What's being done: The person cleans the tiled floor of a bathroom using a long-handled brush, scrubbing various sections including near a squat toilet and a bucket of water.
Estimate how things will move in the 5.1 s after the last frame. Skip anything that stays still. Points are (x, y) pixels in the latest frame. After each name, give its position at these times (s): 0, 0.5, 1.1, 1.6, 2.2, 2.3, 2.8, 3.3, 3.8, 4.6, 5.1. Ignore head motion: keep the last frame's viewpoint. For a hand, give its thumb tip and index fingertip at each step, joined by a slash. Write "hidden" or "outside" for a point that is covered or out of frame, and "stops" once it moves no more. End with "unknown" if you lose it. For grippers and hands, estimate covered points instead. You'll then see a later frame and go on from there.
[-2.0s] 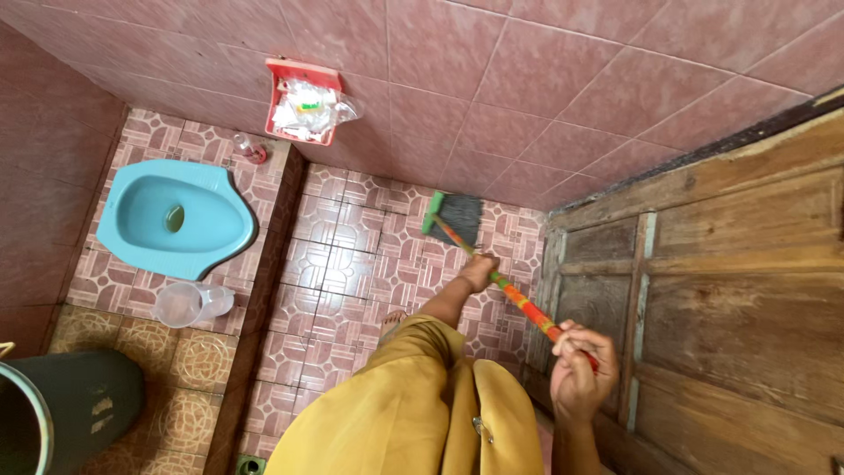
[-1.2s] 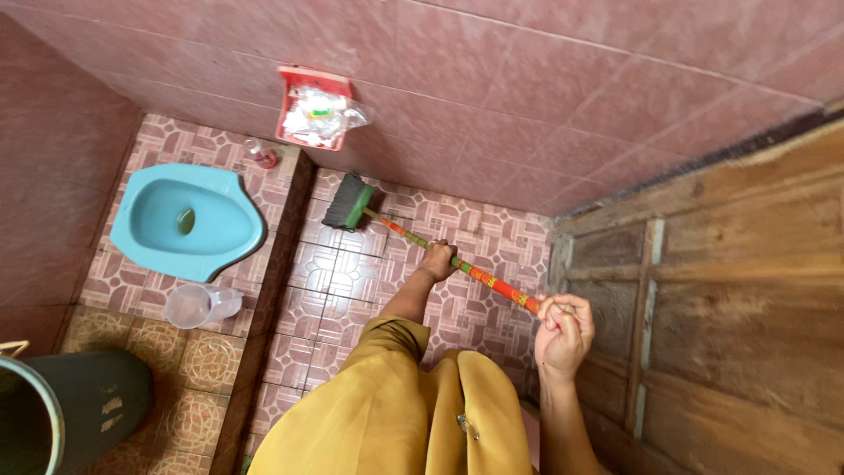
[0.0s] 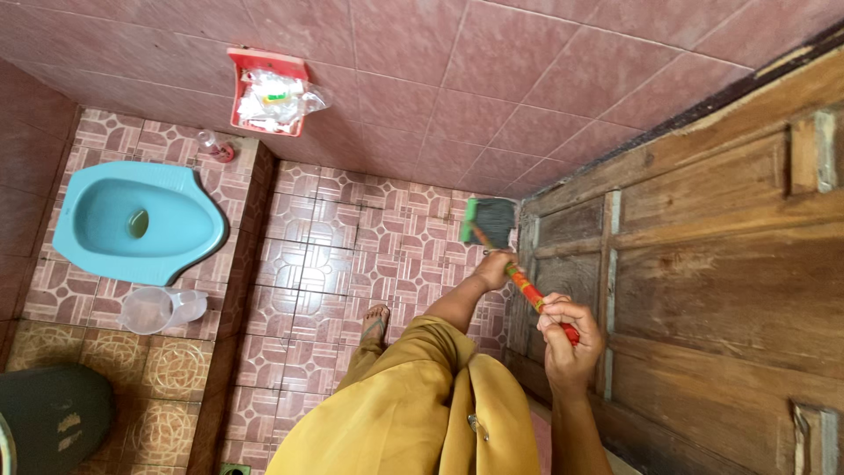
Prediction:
mop with orange-green handle and grey strings: (491, 247) (356, 229) (377, 256) (520, 328) (495, 330) (466, 318) (343, 287) (379, 305) (490, 325) (411, 305) (319, 308)
left hand: (519, 273)/(517, 266) (401, 246)/(401, 244) (423, 267)/(420, 261) (538, 337)/(545, 329) (527, 335)/(528, 331) (500, 325)/(501, 320) (385, 303)/(383, 295) (416, 318)/(417, 314) (528, 336)/(519, 333) (455, 323)/(452, 314) (363, 311)/(360, 306)
right hand: (545, 319)/(550, 310) (465, 266)/(466, 255) (506, 285)/(507, 276) (626, 417)/(635, 406) (599, 394)/(608, 385) (571, 377)/(578, 373) (448, 328)/(447, 316) (479, 358)/(471, 349) (595, 396)/(588, 383) (521, 343)/(522, 330) (405, 333)/(399, 318)

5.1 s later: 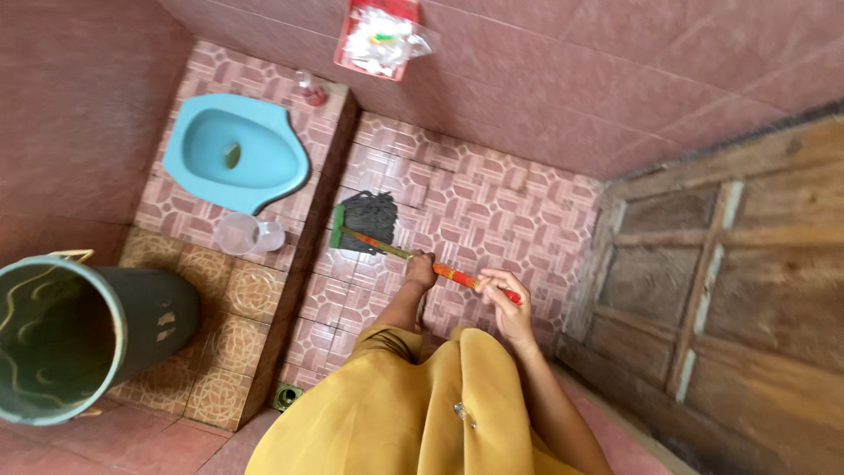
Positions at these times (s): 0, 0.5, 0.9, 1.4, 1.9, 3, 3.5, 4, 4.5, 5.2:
mop with orange-green handle and grey strings: (401, 253) (463, 281) (572, 296) (712, 319) (580, 255) (411, 225) (436, 247) (533, 272) (614, 306) (527, 207)
left hand: (437, 265)/(434, 260) (490, 297)/(493, 292) (591, 314)/(587, 308) (731, 355)/(703, 347) (597, 279)/(599, 270) (442, 242)/(435, 239) (466, 259)/(459, 256) (553, 288)/(547, 282) (614, 332)/(605, 323) (541, 254)/(540, 248)
right hand: (489, 289)/(486, 273) (567, 340)/(561, 329) (681, 376)/(679, 362) outside (672, 315)/(682, 304) (476, 259)/(469, 256) (502, 300)/(499, 295) (608, 345)/(605, 337) (663, 393)/(667, 384) (611, 280)/(620, 270)

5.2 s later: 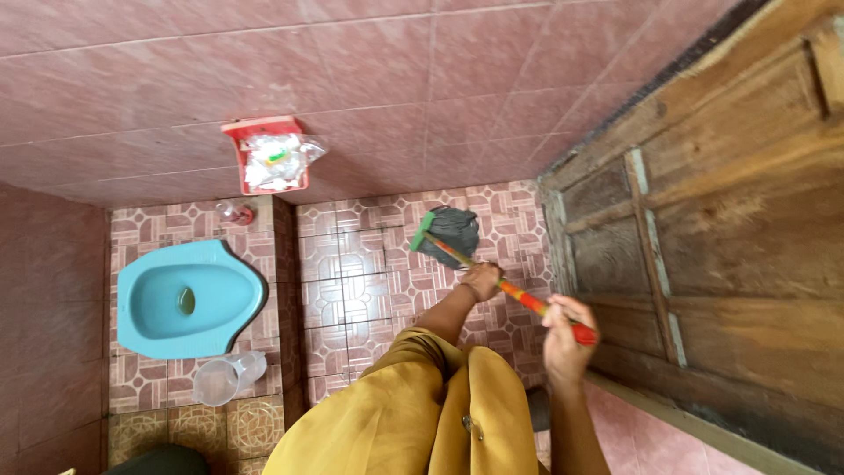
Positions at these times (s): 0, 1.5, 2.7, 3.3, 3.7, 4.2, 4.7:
mop with orange-green handle and grey strings: (464, 260) (553, 386) (572, 381) (549, 317) (547, 317) (555, 394) (553, 378)
left hand: (499, 289)/(497, 283) (568, 419)/(572, 406) (569, 433)/(569, 425) (538, 365)/(540, 355) (537, 359)/(539, 347) (543, 457)/(550, 448) (545, 429)/(550, 421)
right hand: (556, 309)/(560, 297) outside outside (558, 419)/(564, 412) (559, 404)/(556, 389) outside outside/(553, 467)

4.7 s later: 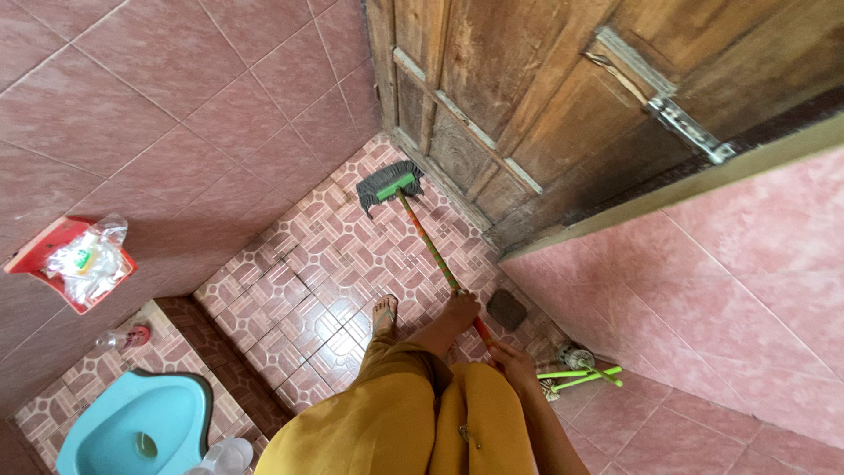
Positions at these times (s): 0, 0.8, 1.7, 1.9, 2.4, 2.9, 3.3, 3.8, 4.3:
mop with orange-green handle and grey strings: (447, 274) (418, 235) (495, 328) (505, 327) (456, 301) (404, 201) (374, 159) (441, 215) (459, 243)
left hand: (471, 319)/(473, 311) (447, 275)/(447, 269) (556, 395)/(551, 388) (581, 402)/(570, 392) (490, 354)/(489, 347) (437, 236)/(435, 228) (420, 175)/(422, 169) (491, 228)/(490, 221) (516, 259)/(505, 247)
right hand: (491, 349)/(485, 343) (459, 304)/(455, 299) (626, 420)/(607, 405) (641, 411)/(623, 397) (534, 398)/(526, 388) (447, 245)/(447, 236) (403, 161)/(402, 169) (482, 221)/(484, 229) (522, 255)/(517, 248)

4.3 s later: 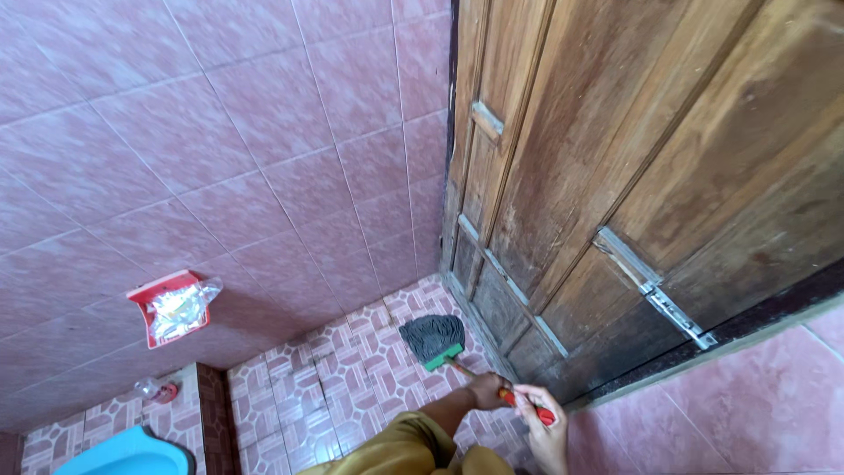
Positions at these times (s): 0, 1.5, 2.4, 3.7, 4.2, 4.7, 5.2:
mop with orange-green handle and grey strings: (468, 375) (391, 284) (390, 312) (272, 433) outside (282, 458) (360, 440)
left hand: (520, 409)/(513, 396) (429, 287)/(428, 286) (426, 297)/(418, 296) (332, 389)/(325, 394) (285, 417)/(275, 424) (338, 410)/(332, 410) (417, 397)/(412, 396)
right hand: (521, 399)/(518, 391) (439, 264)/(435, 258) (433, 252)/(426, 247) (319, 339)/(315, 334) (244, 374)/(238, 370) (318, 374)/(309, 370) (404, 373)/(397, 368)

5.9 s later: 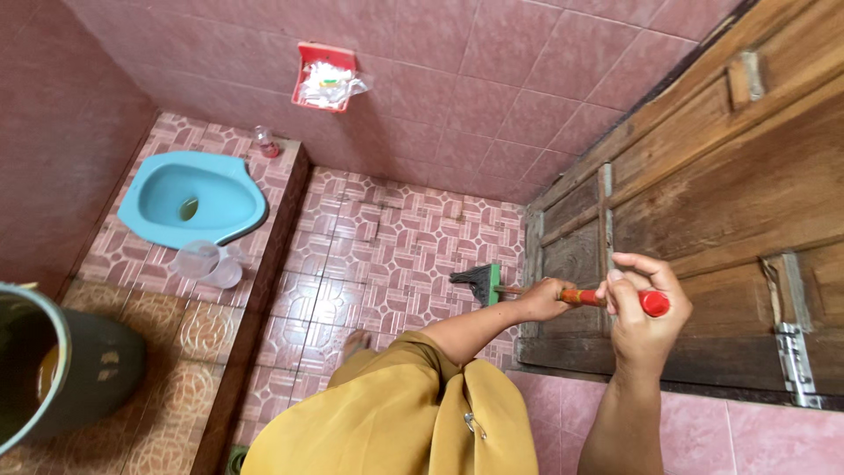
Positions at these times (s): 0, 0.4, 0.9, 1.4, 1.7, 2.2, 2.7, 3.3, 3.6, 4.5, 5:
mop with orange-green handle and grey strings: (521, 292) (498, 276) (381, 248) (322, 230) (334, 239) (441, 305) (502, 341) (390, 305) (333, 286) (384, 318) (482, 369)
left hand: (576, 307)/(577, 299) (539, 295)/(538, 291) (435, 270)/(432, 269) (379, 254)/(378, 253) (390, 263)/(386, 260) (492, 326)/(490, 323) (554, 362)/(556, 358) (430, 325)/(432, 323) (381, 307)/(381, 305) (433, 339)/(433, 327) (523, 394)/(522, 390)
right hand: (614, 274)/(619, 259) (553, 245)/(560, 233) (445, 223)/(449, 217) (409, 214)/(412, 209) (419, 226)/(420, 221) (533, 302)/(534, 295) (591, 338)/(595, 329) (437, 309)/(439, 302) (391, 292)/(394, 285) (461, 329)/(464, 324) (545, 386)/(546, 378)

